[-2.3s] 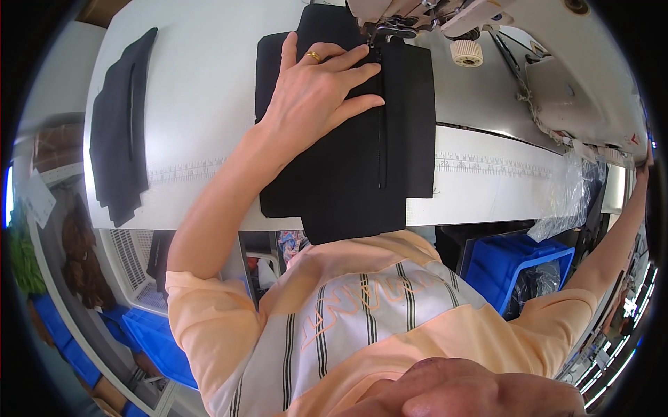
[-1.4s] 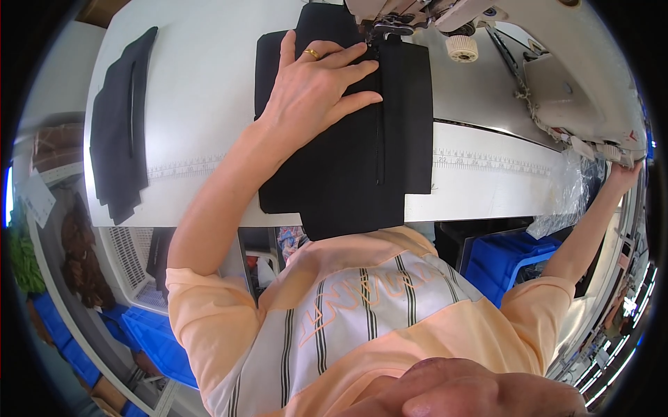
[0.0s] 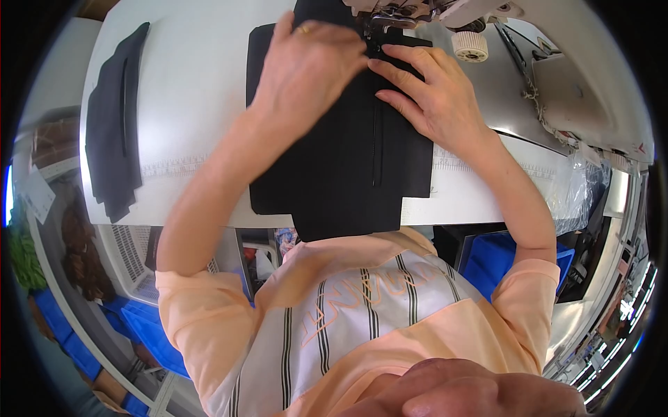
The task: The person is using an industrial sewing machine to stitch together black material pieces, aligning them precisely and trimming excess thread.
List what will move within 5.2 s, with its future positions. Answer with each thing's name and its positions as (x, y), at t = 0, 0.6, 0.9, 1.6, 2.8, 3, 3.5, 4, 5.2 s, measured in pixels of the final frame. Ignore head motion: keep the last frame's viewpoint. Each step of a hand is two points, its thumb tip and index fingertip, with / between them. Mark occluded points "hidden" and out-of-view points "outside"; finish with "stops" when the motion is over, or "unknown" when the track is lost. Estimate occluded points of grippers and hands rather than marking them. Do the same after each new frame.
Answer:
black fabric panel with zipper: (340, 120) (337, 118) (338, 118) (338, 118) (339, 114) (338, 112) (339, 109) (338, 110) (332, 108)
left hand: (358, 62)/(356, 43) (366, 93)/(362, 57) (364, 95)/(360, 61) (369, 102)/(361, 63) (365, 92)/(368, 54) (364, 89)/(367, 51) (364, 85)/(365, 51) (362, 85)/(357, 52) (279, 40)/(258, 36)
right hand: (383, 94)/(381, 66) (386, 89)/(385, 59) (386, 90)/(385, 60) (386, 91)/(383, 60) (387, 81)/(386, 51) (386, 78)/(384, 48) (378, 34)/(390, 32) (403, 68)/(386, 41) (415, 97)/(395, 68)

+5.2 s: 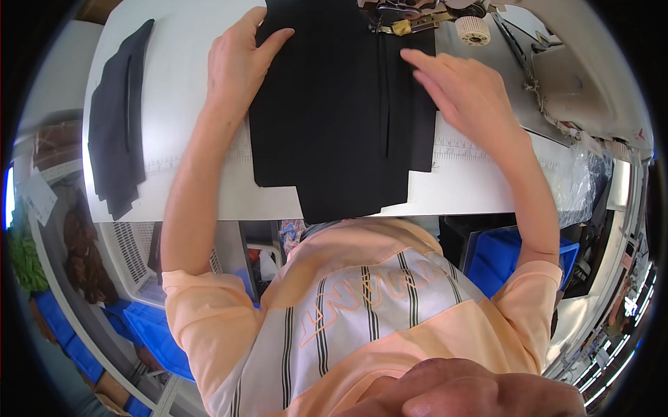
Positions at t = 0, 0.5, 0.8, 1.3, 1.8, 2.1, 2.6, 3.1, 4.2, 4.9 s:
black fabric panel with zipper: (342, 99) (344, 91) (399, 103) (385, 116) (387, 111) (401, 105) (411, 91) (349, 97) stops
left hand: (290, 32)/(269, 28) (353, 167)/(362, 137) (411, 35)/(406, 36) outside (423, 12)/(412, 24) (426, 11)/(415, 35) (345, 152)/(378, 126) (354, 188)/(365, 165) (376, 216)/(371, 166) (364, 109)/(370, 85)
right hand: (424, 89)/(404, 60) (406, 169)/(414, 156) (394, 173)/(392, 157) (456, 73)/(458, 42) (394, 164)/(382, 155) (403, 165)/(390, 152) (388, 195)/(388, 173) (380, 216)/(386, 198) (407, 181)/(398, 152) (398, 181)/(385, 154)

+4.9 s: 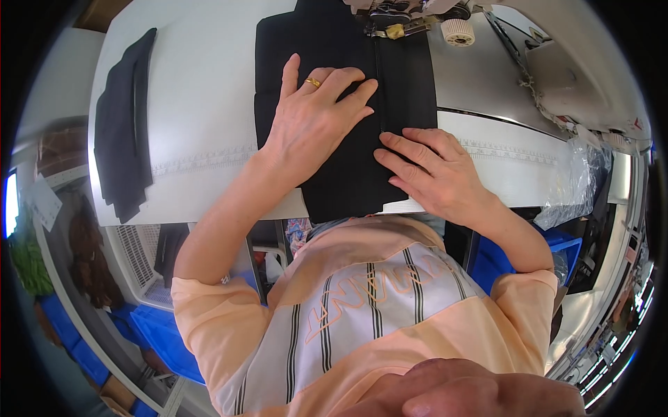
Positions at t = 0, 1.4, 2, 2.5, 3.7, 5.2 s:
black fabric panel with zipper: (348, 104) (349, 94) (346, 74) (344, 62) (336, 46) (323, 18)
left hand: (361, 110)/(367, 87) (364, 116)/(370, 77) (366, 91)/(370, 58) unknown
right hand: (397, 179)/(383, 153) (396, 174)/(383, 143) (396, 147)/(381, 118) (394, 131)/(380, 100) (392, 117)/(379, 83) (390, 75)/(385, 50)

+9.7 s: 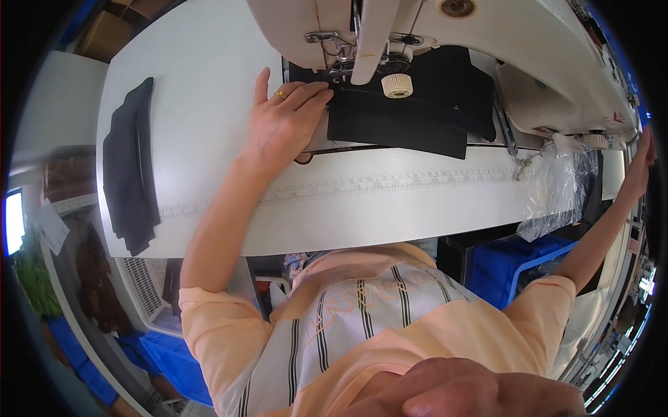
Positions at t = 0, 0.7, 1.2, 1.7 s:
black fabric panel with zipper: (405, 106) (388, 135) (392, 128) (394, 126)
left hand: (327, 102)/(338, 89) (339, 167)/(343, 144) (347, 126)/(310, 145) (340, 154)/(336, 145)

